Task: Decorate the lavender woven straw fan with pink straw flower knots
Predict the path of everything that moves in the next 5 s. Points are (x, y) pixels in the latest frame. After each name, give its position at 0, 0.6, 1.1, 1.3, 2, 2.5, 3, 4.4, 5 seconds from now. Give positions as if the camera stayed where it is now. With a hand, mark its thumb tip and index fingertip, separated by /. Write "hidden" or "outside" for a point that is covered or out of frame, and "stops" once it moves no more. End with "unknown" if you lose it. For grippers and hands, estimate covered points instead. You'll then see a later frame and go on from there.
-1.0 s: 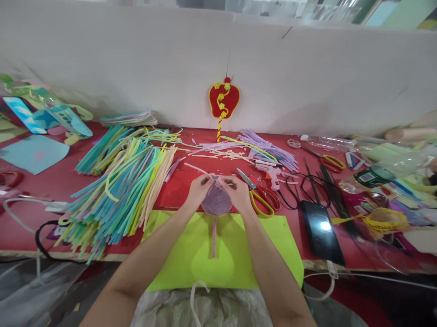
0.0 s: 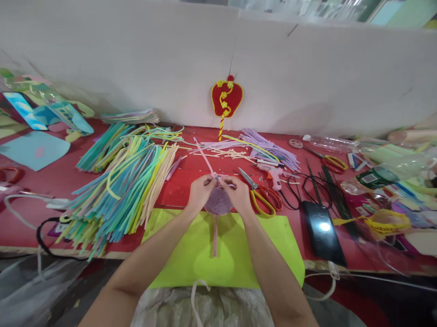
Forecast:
pink pipe-cleaner straw: (213, 174) (221, 177) (225, 175) (226, 176) (224, 181) (224, 184) (222, 177) (222, 178) (222, 182)
left hand: (216, 179)/(217, 185) (216, 184)/(216, 186) (218, 183)/(223, 178) (218, 183)/(224, 180) (222, 178)/(219, 186) (224, 184)/(225, 183) (223, 180)/(221, 181) (220, 186)/(222, 182) (221, 186)/(225, 184)

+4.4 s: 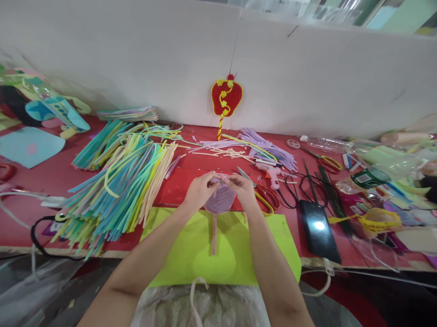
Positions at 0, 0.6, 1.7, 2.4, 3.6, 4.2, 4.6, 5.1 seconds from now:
pink pipe-cleaner straw: (221, 177) (221, 181) (221, 184) (224, 181) (226, 183) (224, 178) (224, 178) (232, 173)
left hand: (220, 184)/(222, 181) (221, 184)/(225, 183) (219, 188)/(217, 192) (218, 178)/(220, 182) (222, 186)/(224, 184) (221, 187)/(225, 180) (220, 185)/(224, 179) (217, 183)/(219, 181)
right hand: (225, 181)/(224, 180) (224, 183)/(224, 183) (222, 188)/(222, 188) (225, 179)/(226, 181) (226, 177)/(227, 180) (226, 176)/(226, 180) (225, 177)/(224, 178) (242, 171)/(242, 172)

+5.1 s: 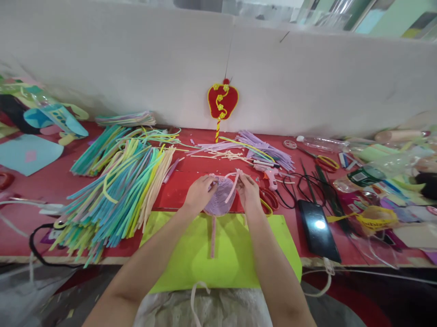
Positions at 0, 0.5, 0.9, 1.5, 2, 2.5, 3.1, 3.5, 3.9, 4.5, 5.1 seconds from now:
pink pipe-cleaner straw: (230, 175) (223, 177) (220, 177) (222, 177) (221, 178) (212, 176) (210, 177) (213, 175) (212, 176) (211, 176) (220, 178)
left hand: (216, 185)/(217, 184) (223, 190)/(224, 179) (217, 185)/(222, 180) (216, 185)/(220, 182) (215, 184)/(219, 181) (211, 173)/(194, 161) (211, 177)/(212, 183) (215, 182)/(217, 180) (214, 182)/(216, 182) (214, 183)/(216, 183) (214, 187)/(217, 181)
right hand: (240, 173)/(240, 174) (228, 176)/(227, 177) (225, 179)/(224, 178) (232, 176)/(228, 179) (228, 179)/(226, 179) (227, 178)/(227, 178) (222, 180)/(222, 181) (220, 182)/(220, 182) (219, 182)/(219, 182) (220, 183)/(219, 179) (220, 184)/(220, 183)

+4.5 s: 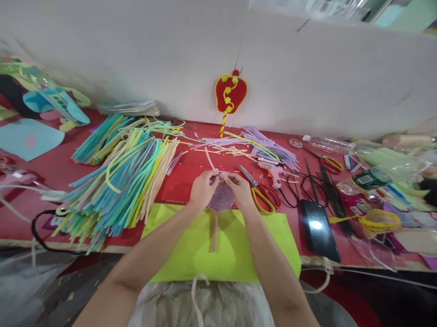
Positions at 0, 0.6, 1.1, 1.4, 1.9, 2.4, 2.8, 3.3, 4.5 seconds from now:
pink pipe-cleaner straw: (216, 171) (224, 173) (228, 176) (227, 177) (228, 170) (225, 175) (222, 171) stops
left hand: (218, 178)/(220, 178) (217, 182)/(221, 177) (221, 182)/(227, 178) (220, 181)/(228, 178) (218, 172)/(219, 177) (223, 177)/(222, 177) (222, 179)/(223, 176) (221, 178)/(223, 176) (221, 179)/(223, 170)

